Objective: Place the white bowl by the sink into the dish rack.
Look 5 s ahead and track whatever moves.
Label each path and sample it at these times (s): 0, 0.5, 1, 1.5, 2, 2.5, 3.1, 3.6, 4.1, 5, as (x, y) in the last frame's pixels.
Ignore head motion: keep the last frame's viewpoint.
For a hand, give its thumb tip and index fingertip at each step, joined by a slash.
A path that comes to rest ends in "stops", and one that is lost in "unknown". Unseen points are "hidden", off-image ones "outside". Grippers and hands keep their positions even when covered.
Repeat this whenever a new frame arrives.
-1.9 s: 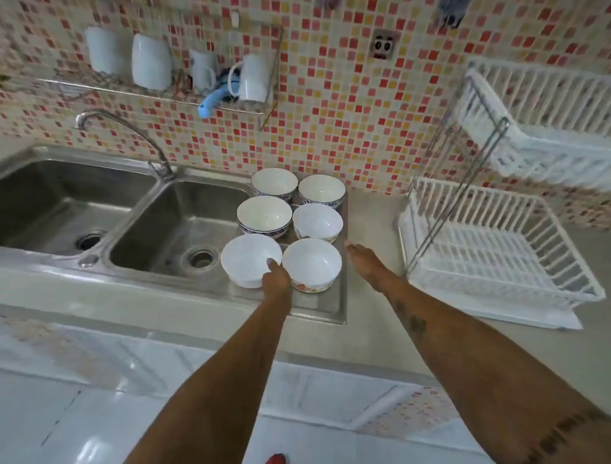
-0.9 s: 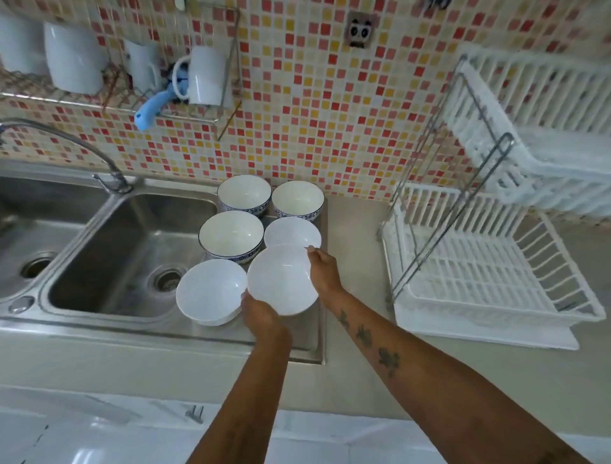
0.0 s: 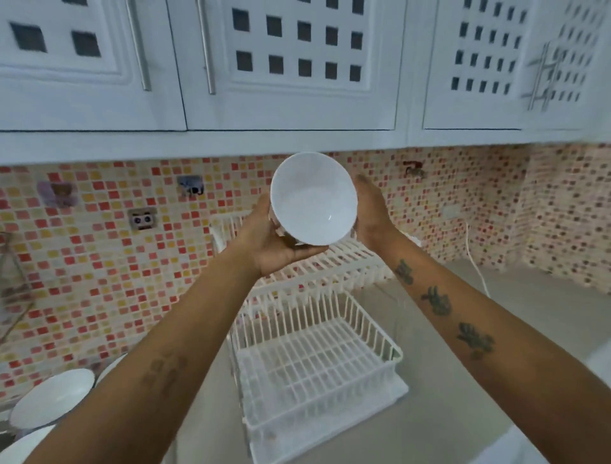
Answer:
white bowl with cartoon print: (313, 198) (353, 230) (356, 245) (344, 248) stops
white bowl with cartoon print: outside outside outside outside outside outside outside outside (266, 201) (354, 218)
left hand: (285, 187)/(305, 200) (359, 228)/(337, 219) (358, 261)/(341, 235) (318, 228)/(308, 226) outside outside outside outside (237, 183)/(275, 196) (364, 233)/(344, 206)
right hand: (352, 177)/(333, 186) (354, 208)/(349, 223) (358, 235)/(361, 238) (369, 215)/(363, 219) (131, 243)/(122, 247) outside outside (31, 434)/(24, 416) (320, 179)/(306, 155) (363, 188)/(358, 210)

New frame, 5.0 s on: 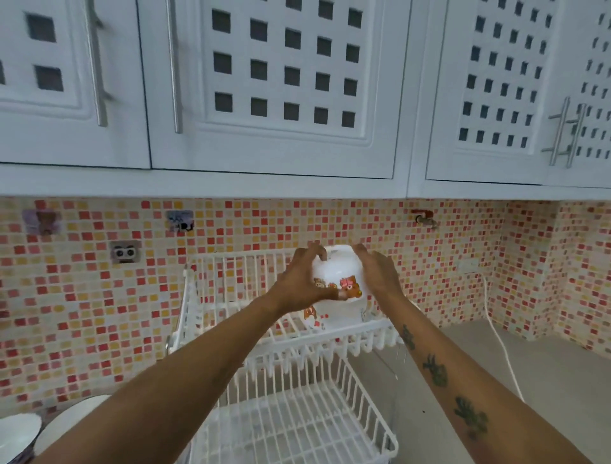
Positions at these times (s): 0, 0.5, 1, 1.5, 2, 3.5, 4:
white bowl with cartoon print: (339, 274) (346, 300) (332, 305) stops
white bowl with cartoon print: outside outside outside outside outside (149, 236) (326, 236)
left hand: (349, 294)/(329, 259) (345, 321)/(332, 281) (244, 260)/(237, 250) outside outside (82, 255)/(111, 277) (307, 228)/(302, 229)
right hand: (352, 240)/(349, 263) (351, 285)/(356, 283) (344, 261)/(346, 258) outside outside/(85, 463) (218, 259)/(210, 208) (389, 220)/(353, 233)

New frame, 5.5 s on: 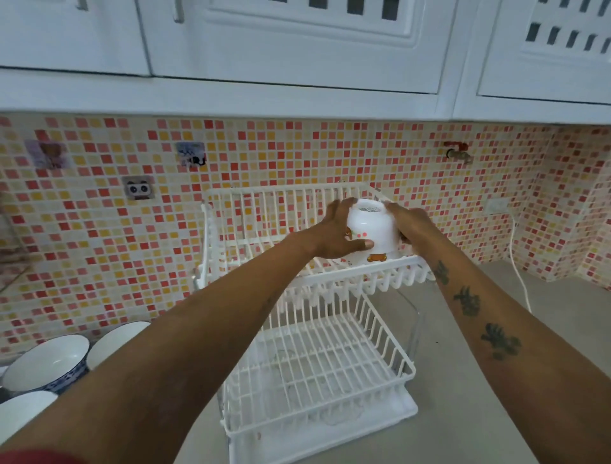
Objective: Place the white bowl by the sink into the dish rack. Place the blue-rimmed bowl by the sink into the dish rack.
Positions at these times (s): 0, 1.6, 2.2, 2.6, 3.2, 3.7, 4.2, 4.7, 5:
blue-rimmed patterned bowl: (23, 413) (8, 436) (19, 430) outside (242, 193) (290, 205) (288, 245) (289, 245) (297, 250)
left hand: (371, 242)/(354, 199) outside outside unknown
right hand: (387, 199)/(391, 217) (23, 423)/(51, 410) (41, 428)/(49, 409) (19, 333)/(25, 309) (285, 188)/(275, 161) (322, 170)/(300, 204) (286, 229)/(291, 239) (284, 233)/(288, 241) (281, 207)/(293, 193)

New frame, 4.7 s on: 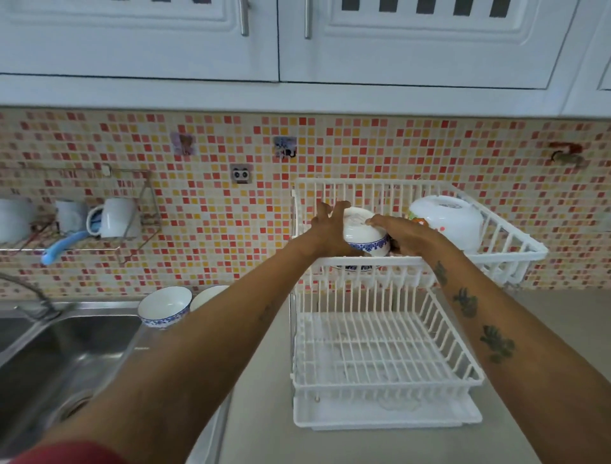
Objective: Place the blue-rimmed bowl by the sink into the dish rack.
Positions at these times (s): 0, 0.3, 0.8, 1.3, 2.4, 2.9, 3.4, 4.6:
blue-rimmed patterned bowl: (208, 297) (208, 297) (208, 297) (208, 297) (218, 296) (207, 214) (333, 169) (359, 215)
left hand: (364, 255)/(347, 205) (331, 201)/(307, 162) (154, 233)/(153, 241) (162, 309)/(167, 321) (198, 314)/(200, 301) unknown
right hand: (362, 220)/(364, 229) (365, 195)/(375, 184) (171, 211)/(183, 196) (210, 301)/(220, 301) (219, 316)/(229, 304) (223, 237)/(236, 208) (375, 168)/(375, 155) (371, 188)/(368, 207)

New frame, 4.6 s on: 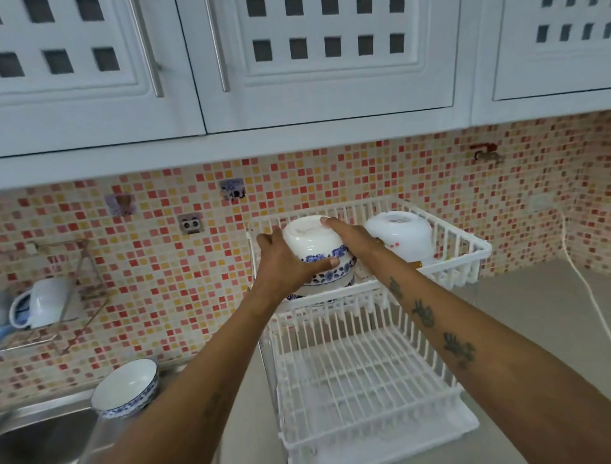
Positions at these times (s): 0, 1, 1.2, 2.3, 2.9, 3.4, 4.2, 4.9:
blue-rimmed patterned bowl: (316, 245) (316, 256) (318, 268) stops
blue-rimmed patterned bowl: (125, 388) (125, 388) (125, 388) (125, 388) (128, 387) (121, 353) (251, 226) (309, 224)
left hand: (335, 262)/(293, 230) (319, 247)/(270, 219) (236, 231)/(228, 232) (64, 394)/(87, 409) (105, 402)/(105, 392) (108, 367)/(101, 350) (212, 216)/(260, 222) (322, 235)/(297, 203)
right hand: (321, 218)/(322, 236) (319, 223)/(320, 227) (270, 213)/(284, 208) (137, 368)/(152, 367) (148, 387)/(155, 371) (156, 344)/(159, 325) (310, 201)/(286, 168) (313, 190)/(312, 221)

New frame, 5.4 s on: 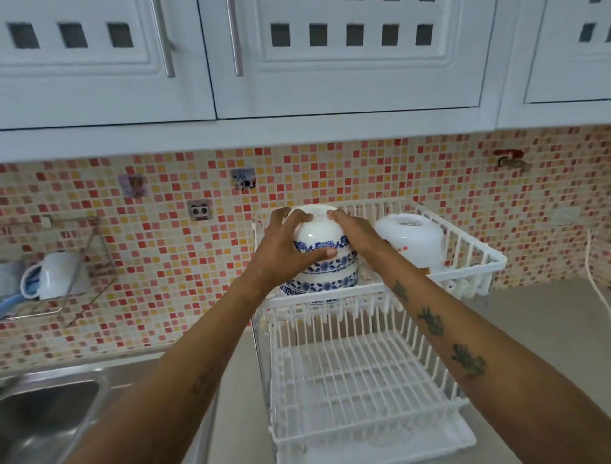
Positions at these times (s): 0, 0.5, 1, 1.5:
blue-rimmed patterned bowl: (321, 236) (321, 244) (319, 243) (308, 246)
left hand: (332, 252)/(311, 217) (331, 260)/(312, 224) (333, 262)/(308, 220) (293, 282)/(261, 238)
right hand: (325, 207)/(327, 225) (328, 218)/(325, 234) (330, 211)/(332, 233) (346, 221)/(355, 231)

